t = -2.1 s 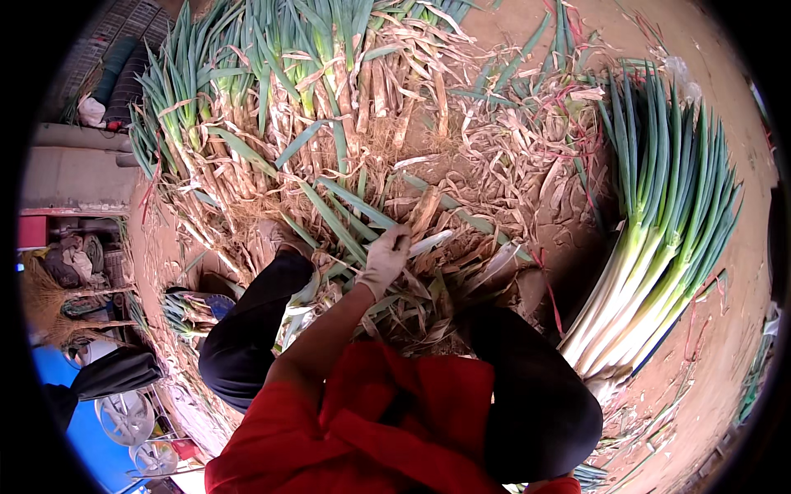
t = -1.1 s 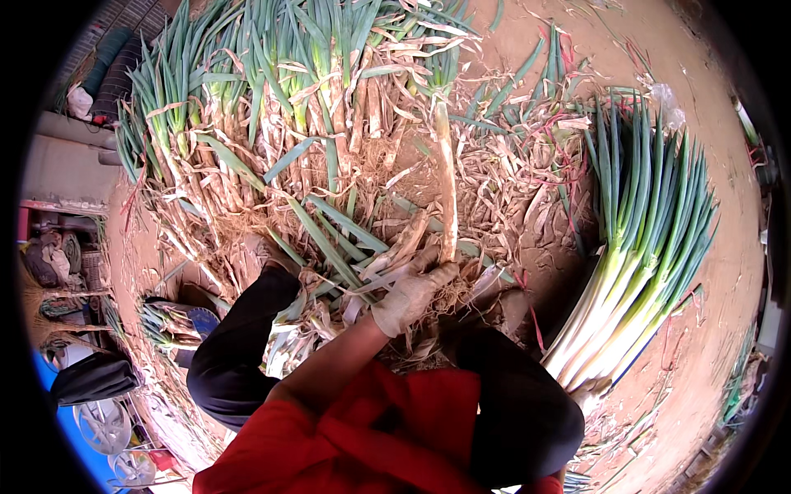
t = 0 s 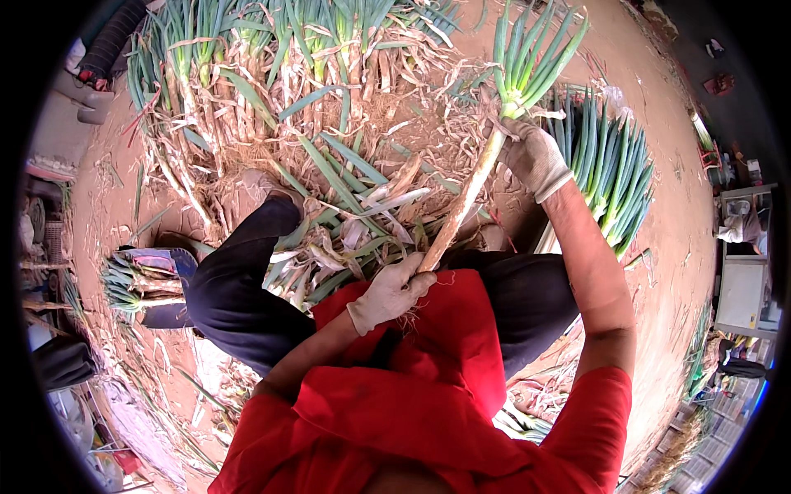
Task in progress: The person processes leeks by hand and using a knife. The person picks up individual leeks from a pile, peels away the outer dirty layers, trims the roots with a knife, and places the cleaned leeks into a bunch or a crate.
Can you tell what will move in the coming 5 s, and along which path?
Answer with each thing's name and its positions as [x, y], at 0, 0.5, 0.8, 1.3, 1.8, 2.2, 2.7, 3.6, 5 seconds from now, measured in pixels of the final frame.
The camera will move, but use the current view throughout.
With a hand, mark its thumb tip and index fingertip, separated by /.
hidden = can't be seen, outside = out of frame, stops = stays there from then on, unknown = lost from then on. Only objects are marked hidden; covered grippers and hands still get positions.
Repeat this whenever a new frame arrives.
leek with brown skin: [483, 169] [352, 116] [104, 204] [141, 292] stops
thick leek with fanned leaves: hidden hidden hidden hidden hidden [378, 67] [378, 67] [454, 104] [398, 169]
left hand: [431, 278]/[429, 277] [381, 260]/[370, 248] [164, 248]/[163, 241] [180, 290]/[182, 295] [193, 302]/[196, 306] [196, 200]/[202, 191] [403, 136]/[389, 121] [451, 183]/[451, 181] [407, 226]/[385, 188]
right hand: [507, 120]/[498, 111] [430, 82]/[416, 57] [375, 117]/[369, 108] [457, 129]/[456, 127] [424, 147]/[419, 141] [462, 134]/[460, 126] [446, 208]/[445, 202] [455, 184]/[450, 175] [410, 232]/[402, 228]

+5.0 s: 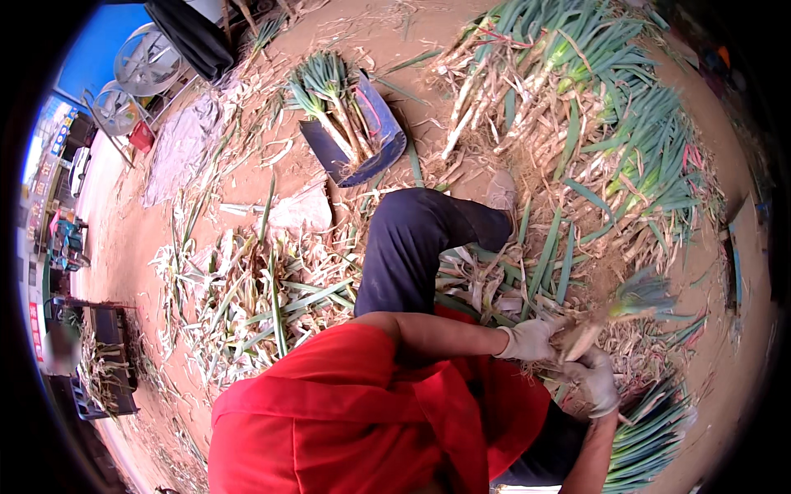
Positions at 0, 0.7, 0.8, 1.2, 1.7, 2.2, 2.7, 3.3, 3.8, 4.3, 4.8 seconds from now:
thick leek with fanned leaves: [599, 324] [639, 353] [649, 351] [656, 373] [663, 363] [654, 348] [655, 382] [665, 357] [665, 367] [672, 351] [659, 333]
left hand: [558, 354]/[575, 319] [527, 406]/[544, 399] [535, 402]/[549, 394] [542, 389]/[557, 379] [505, 295]/[504, 290] [683, 339]/[680, 340] [443, 304]/[445, 288] [660, 337]/[680, 332] [474, 306]/[478, 302] [580, 368]/[587, 354] [688, 310]/[689, 298]
right hand: [565, 364]/[565, 357] [673, 345]/[667, 337] [679, 343]/[677, 336] [687, 364]/[682, 352] [698, 366]/[702, 354] [698, 351]/[700, 334] [693, 392]/[696, 380] [702, 372]/[703, 354] [700, 376]/[700, 359] [700, 360]/[701, 340] [676, 337]/[688, 325]

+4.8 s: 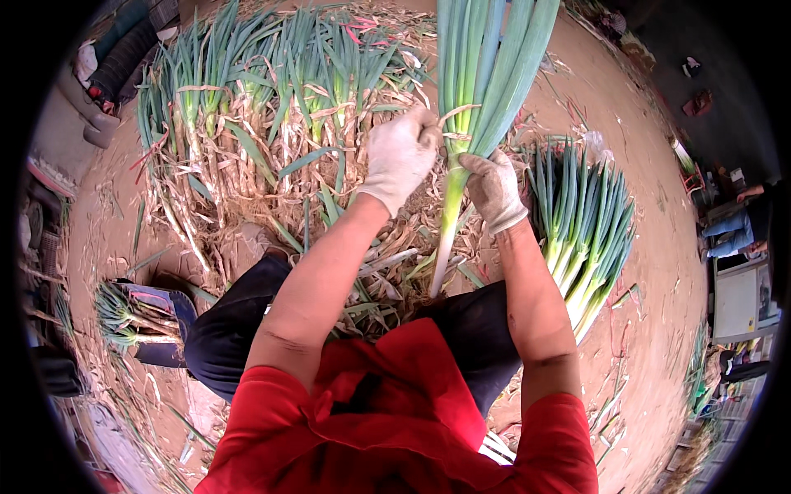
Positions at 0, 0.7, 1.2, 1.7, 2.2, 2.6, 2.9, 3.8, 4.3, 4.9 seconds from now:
thick leek with fanned leaves: [457, 167] [441, 169] [465, 160] [442, 184] [424, 167] [479, 176] [489, 200] [508, 220] [504, 199] [498, 172]
long leek leaf with pale sheath: hidden hidden hidden [509, 75] [307, 213] [348, 277] [372, 273] [270, 351] [372, 346] [375, 356]
left hand: [437, 131]/[427, 123] [430, 122]/[422, 109] [432, 270]/[427, 247] [418, 255]/[409, 242] [404, 246]/[403, 223] [448, 237]/[444, 211] [437, 275]/[441, 272] [281, 374]/[309, 386] [345, 287]/[340, 273] [437, 282]/[445, 285]
right hand: [463, 155]/[462, 134] [442, 160]/[443, 137] [482, 135]/[482, 120] [449, 172]/[450, 169] [406, 171]/[401, 161] [481, 140]/[479, 143] [502, 150]/[499, 154] [536, 176]/[535, 184] [529, 157]/[537, 165] [502, 155]/[495, 154]

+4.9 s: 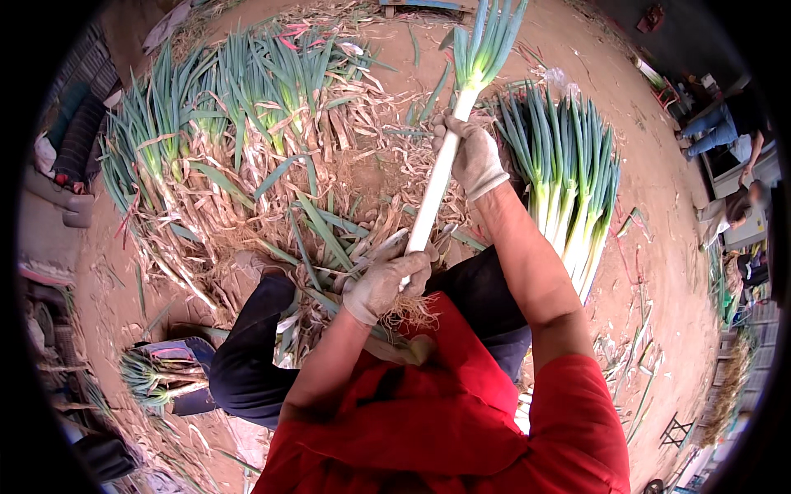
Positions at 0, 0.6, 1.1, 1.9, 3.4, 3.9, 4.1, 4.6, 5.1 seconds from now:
thick leek with fanned leaves: [455, 130] [441, 132] [439, 141] [428, 144] [480, 148] [485, 146] [487, 152] [495, 169] [486, 127]
left hand: [425, 255]/[435, 256] [429, 170]/[422, 130] [431, 163]/[422, 148] [416, 163]/[416, 154] [451, 191]/[446, 180] [458, 183]/[456, 182] [419, 178]/[435, 189] [351, 276]/[337, 262] [433, 222]/[444, 225]
right hand: [456, 112]/[449, 113] [465, 94]/[437, 93] [458, 102]/[435, 99] [429, 114]/[421, 109] [536, 90]/[496, 88] [531, 89]/[489, 80] [527, 88]/[489, 79] [555, 111]/[529, 115] [476, 116]/[473, 121]

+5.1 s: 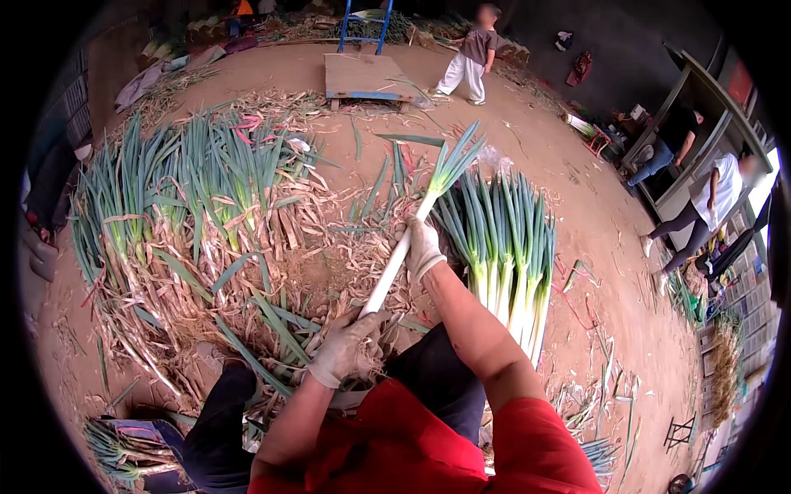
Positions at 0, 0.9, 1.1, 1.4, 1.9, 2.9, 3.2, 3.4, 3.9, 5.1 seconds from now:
thick leek with fanned leaves: [417, 226] [421, 242] [428, 240] [498, 280] [552, 471] hidden hidden hidden hidden hidden
long slender leek: hidden hidden hidden hidden hidden [260, 226] [263, 218] [276, 210] [278, 235] [291, 256]
left hand: [375, 318]/[386, 319] [364, 330]/[366, 316] [397, 349]/[388, 338] [314, 393]/[313, 389] [307, 386]/[302, 376] [280, 290]/[273, 283] [295, 270]/[281, 270] [319, 272]/[318, 268] [327, 314]/[331, 310] [323, 355]/[324, 345]
right hand: [409, 215]/[406, 220] [415, 217]/[416, 221] [423, 212]/[426, 213] [513, 231]/[509, 224] [567, 461]/[565, 464] [411, 324]/[409, 317] [399, 325]/[397, 323] [398, 324]/[397, 322] [386, 263]/[384, 262] [301, 321]/[312, 315]

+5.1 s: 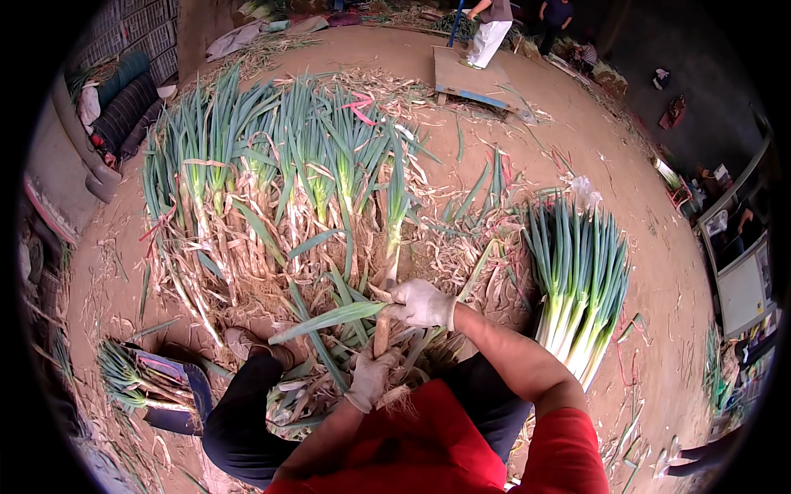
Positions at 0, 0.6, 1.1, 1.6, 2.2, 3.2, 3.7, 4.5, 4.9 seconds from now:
long slender leek: [393, 247] [394, 247] [484, 253] [504, 240] [475, 238] [500, 242] [487, 233] stops
left hand: [394, 349]/[396, 339] [399, 339]/[403, 330] [421, 354]/[425, 348] [364, 382]/[365, 381] [391, 302]/[387, 297] [354, 398]/[355, 388] [383, 352]/[380, 339] [427, 355]/[432, 347] [432, 319]/[434, 301]
right hand: [387, 314]/[398, 309] [427, 234]/[428, 229] [497, 215]/[491, 219] [519, 210]/[520, 207] [504, 199]/[486, 193] [521, 208]/[512, 207] [509, 203]/[493, 202] [517, 202]/[498, 197] [514, 198]/[496, 195]

